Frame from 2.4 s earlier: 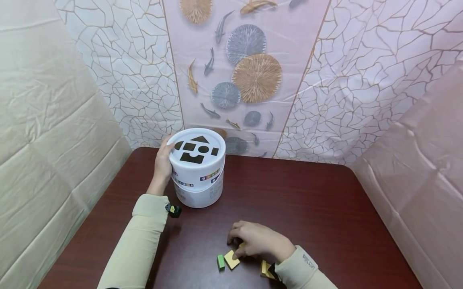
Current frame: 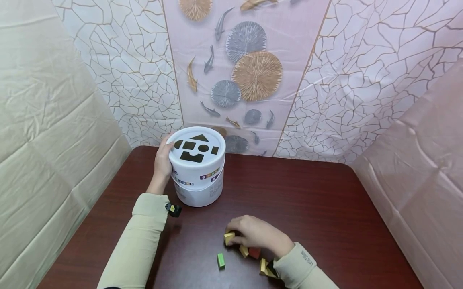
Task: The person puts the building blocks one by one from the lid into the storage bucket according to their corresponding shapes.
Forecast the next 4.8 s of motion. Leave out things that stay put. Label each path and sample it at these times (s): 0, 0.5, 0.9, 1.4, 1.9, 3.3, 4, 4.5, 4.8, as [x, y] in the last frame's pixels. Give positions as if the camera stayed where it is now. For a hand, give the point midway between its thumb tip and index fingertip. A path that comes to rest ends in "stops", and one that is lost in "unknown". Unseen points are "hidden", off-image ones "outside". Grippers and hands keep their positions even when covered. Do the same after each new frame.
small yellow half-round block: [229, 238] [231, 224] [226, 206] [217, 177] [211, 149] [180, 140] hidden hidden hidden
right hand: [232, 238] [233, 224] [227, 206] [218, 178] [212, 150] [186, 139] [187, 144] [210, 206] [222, 252]

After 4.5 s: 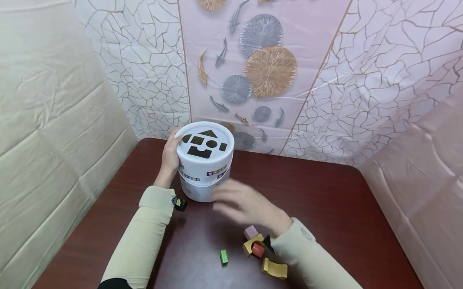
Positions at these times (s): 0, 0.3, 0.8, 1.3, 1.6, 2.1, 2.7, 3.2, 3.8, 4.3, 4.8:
green rectangular block: [224, 257] [224, 257] [225, 254] [220, 258] [214, 260] [207, 210] [212, 133] [210, 147] [219, 147] [223, 145] [224, 148]
right hand: [217, 204] [227, 250] [229, 255] [224, 261] [218, 262] [211, 211] [216, 135] [214, 148] [223, 147] [228, 145] [228, 150]

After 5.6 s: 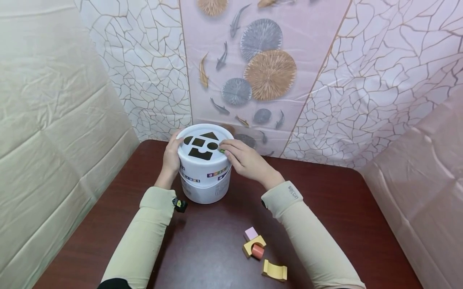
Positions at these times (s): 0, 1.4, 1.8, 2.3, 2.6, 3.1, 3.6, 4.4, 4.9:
yellow arch block: [275, 271] [275, 271] [275, 271] [274, 269] [274, 270] [273, 267] [274, 260] [259, 200] [252, 175]
right hand: [226, 151] [238, 165] [263, 225] [279, 266] [278, 265] [277, 271] [280, 263] [261, 199] [254, 171]

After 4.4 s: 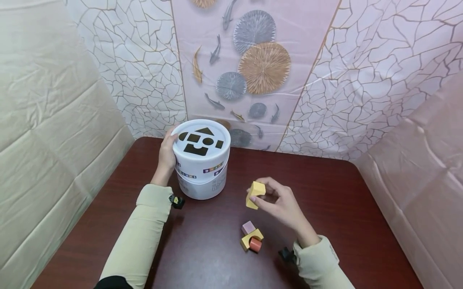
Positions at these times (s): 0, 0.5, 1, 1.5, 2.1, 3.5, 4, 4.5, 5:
yellow arch block: [255, 195] [248, 170] [239, 154] [224, 142] [217, 144] [203, 142] [201, 142] [215, 130] [213, 128]
right hand: [257, 193] [250, 166] [242, 151] [228, 140] [223, 144] [210, 144] [208, 143] [222, 132] [218, 128]

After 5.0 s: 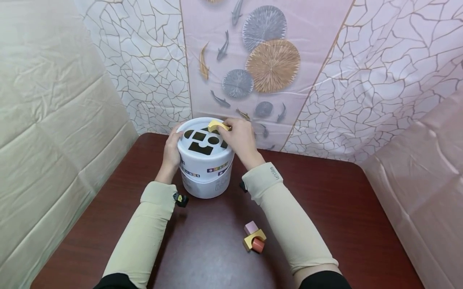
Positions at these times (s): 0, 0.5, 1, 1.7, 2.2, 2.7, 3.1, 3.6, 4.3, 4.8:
yellow arch block: [218, 126] [217, 127] [209, 144] hidden hidden hidden hidden hidden hidden hidden
yellow arch block: [255, 238] [255, 238] [255, 238] [255, 238] [255, 238] [254, 239] [252, 238] [251, 230] [279, 194] [277, 173]
red cylinder block: [258, 245] [258, 245] [258, 245] [258, 245] [258, 245] [258, 245] [263, 255] [277, 264] [297, 278] [310, 283]
right hand: [224, 127] [223, 122] [223, 138] [216, 147] [246, 193] [258, 235] [254, 234] [257, 226] [280, 187] [282, 167]

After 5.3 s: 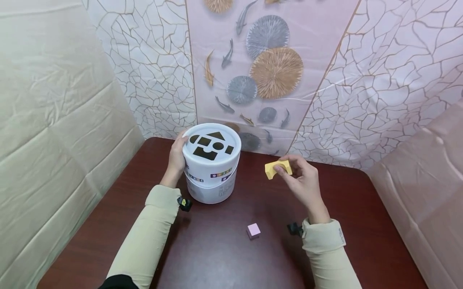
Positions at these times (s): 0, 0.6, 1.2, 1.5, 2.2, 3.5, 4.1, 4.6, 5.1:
yellow arch block: [278, 169] [275, 161] [268, 152] [270, 152] [271, 147] [243, 138] [205, 147] [199, 150] hidden
right hand: [282, 165] [282, 155] [274, 154] [274, 153] [274, 147] [247, 138] [212, 149] [206, 154] [228, 150]

